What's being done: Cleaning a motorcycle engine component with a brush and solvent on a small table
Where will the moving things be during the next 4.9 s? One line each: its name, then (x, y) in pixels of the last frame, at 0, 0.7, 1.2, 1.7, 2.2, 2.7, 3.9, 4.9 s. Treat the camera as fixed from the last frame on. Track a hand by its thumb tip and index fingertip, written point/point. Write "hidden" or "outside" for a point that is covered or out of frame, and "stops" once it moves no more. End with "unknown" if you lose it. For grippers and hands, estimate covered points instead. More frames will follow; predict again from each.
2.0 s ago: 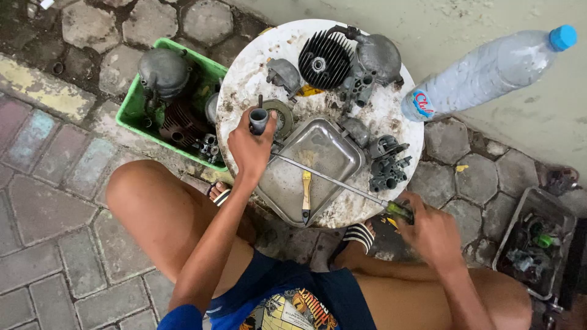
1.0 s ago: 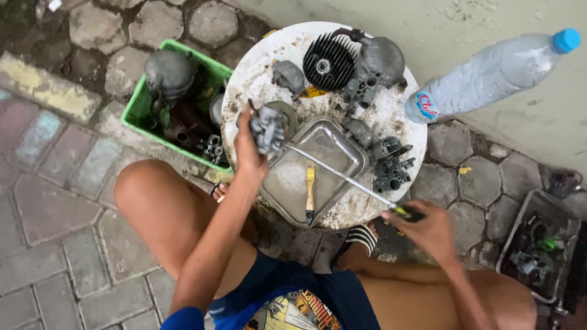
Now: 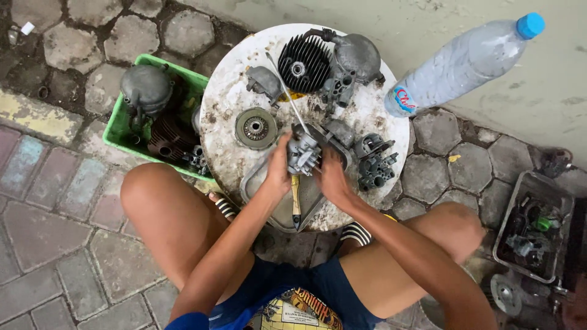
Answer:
small silver carburetor body: (303, 153) (293, 149) (296, 155) (292, 150) (294, 159) (290, 166) stops
left hand: (292, 133)/(298, 143) (276, 129)/(282, 140) (275, 130)/(282, 143) (274, 127)/(277, 143) (273, 143)/(277, 151) (273, 148)/(278, 158) (274, 151)/(279, 160) (274, 152)/(278, 164)
right hand: (311, 170)/(318, 147) (313, 161)/(311, 180) (319, 172)/(314, 182) (315, 168)/(309, 170) (317, 169)/(312, 169) (305, 180)/(308, 181) (303, 186)/(305, 179) (305, 188)/(308, 183)

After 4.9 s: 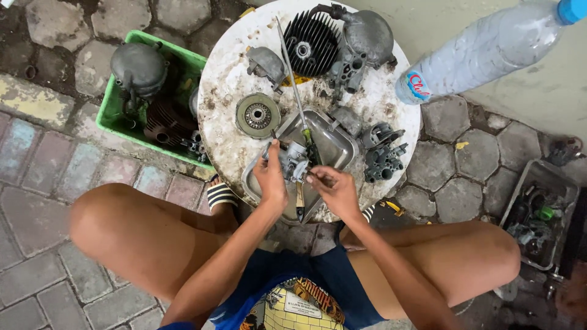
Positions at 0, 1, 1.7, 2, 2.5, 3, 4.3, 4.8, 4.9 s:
left hand: (276, 143)/(281, 156) (274, 145)/(279, 152) (280, 142)/(284, 160) (279, 143)/(284, 161) (281, 143)/(286, 159) (278, 144)/(285, 161) (282, 146)/(289, 163) (284, 149)/(274, 141) (285, 148)/(274, 138)
right hand: (308, 182)/(311, 176) (308, 171)/(305, 179) (312, 174)/(309, 176) (314, 174)/(309, 178) (315, 172)/(311, 177) (313, 174)/(310, 177) (314, 177)/(311, 179) (306, 190)/(304, 181) (305, 185)/(307, 179)

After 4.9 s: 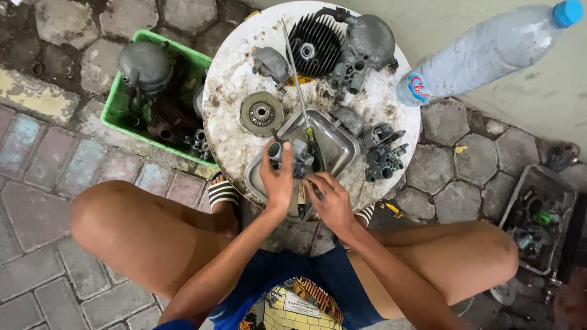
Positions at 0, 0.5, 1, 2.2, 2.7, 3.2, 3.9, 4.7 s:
small silver carburetor body: (295, 159) (294, 159) (293, 159) (277, 153) (293, 161) (296, 162) (293, 162) (297, 164)
left hand: (288, 146)/(277, 137) (290, 146)/(279, 137) (288, 145)/(278, 137) (263, 134)/(264, 138) (275, 137)/(284, 153) (278, 137)/(284, 151) (275, 138)/(282, 152) (282, 137)/(289, 156)
right hand: (306, 183)/(309, 176) (305, 185)/(304, 176) (304, 180)/(301, 173) (304, 174)/(302, 164) (315, 172)/(308, 177) (317, 170)/(310, 167) (315, 173)/(311, 175) (315, 177)/(312, 174)

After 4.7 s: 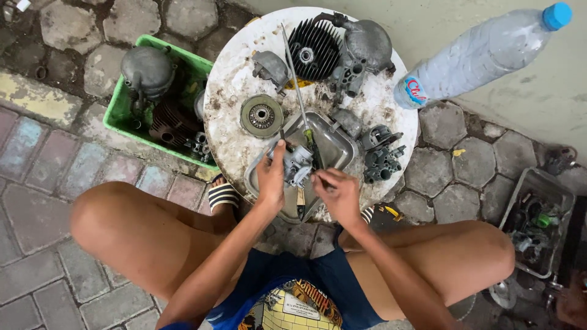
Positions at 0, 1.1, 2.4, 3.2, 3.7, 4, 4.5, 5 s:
left hand: (282, 138)/(288, 157) (284, 140)/(288, 158) (287, 142)/(291, 159) (286, 145)/(290, 161) stops
right hand: (314, 178)/(311, 175) (315, 179)/(311, 186) (317, 184)/(313, 193) (315, 188)/(311, 193) (315, 187)/(310, 193) (313, 189)/(306, 195) (314, 190)/(309, 193) (311, 187)/(312, 205)

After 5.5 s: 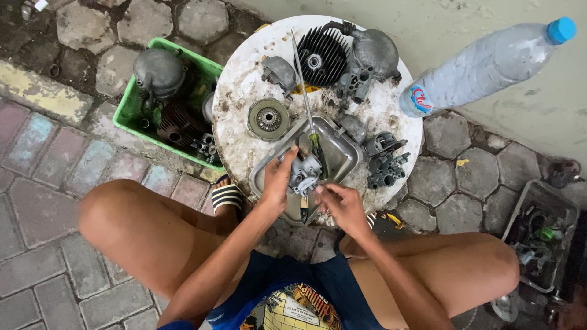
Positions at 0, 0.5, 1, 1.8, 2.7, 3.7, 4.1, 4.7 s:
small silver carburetor body: (304, 173) (304, 173) (304, 172) (304, 173) (305, 174) (305, 174) (305, 173) (269, 153)
left hand: (292, 150)/(293, 166) (296, 148)/(299, 164) (292, 150)/(294, 166) (292, 151)/(293, 164) (294, 151)/(295, 165) (295, 150)/(297, 165) (292, 151)/(294, 163) (256, 128)/(263, 141)
right hand: (319, 191)/(314, 197) (318, 190)/(313, 194) (322, 188)/(316, 198) (318, 191)/(315, 196) (321, 190)/(312, 197) (319, 192)/(319, 190) (320, 193)/(317, 199) (300, 196)/(301, 192)

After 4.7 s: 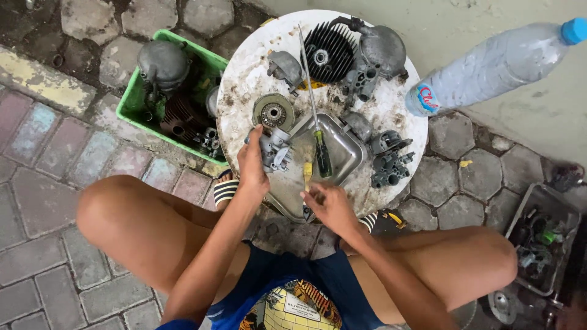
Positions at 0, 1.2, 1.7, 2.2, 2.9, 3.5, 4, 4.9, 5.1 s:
small silver carburetor body: (274, 150) (304, 161) (303, 160) (318, 169) (303, 163) (272, 156) (282, 164) (298, 166) (299, 164)
small paintbrush with black-tipped wooden handle: (307, 182) (307, 182) (307, 182) (307, 182) (307, 182) (304, 181) (313, 189) (351, 185) (358, 182)
left hand: (262, 124)/(268, 138) (317, 151)/(301, 139) (318, 152)/(301, 137) (335, 175)/(318, 148) (307, 147)/(297, 144) (264, 132)/(266, 140) (274, 145)/(278, 152) (291, 150)/(297, 164) (292, 151)/(293, 163)
right hand: (303, 194)/(305, 190) (318, 183)/(319, 176) (316, 182)/(317, 191) (325, 193)/(321, 203) (331, 182)/(321, 189) (320, 194)/(303, 188) (308, 197)/(308, 193) (338, 179)/(332, 176) (345, 179)/(338, 176)

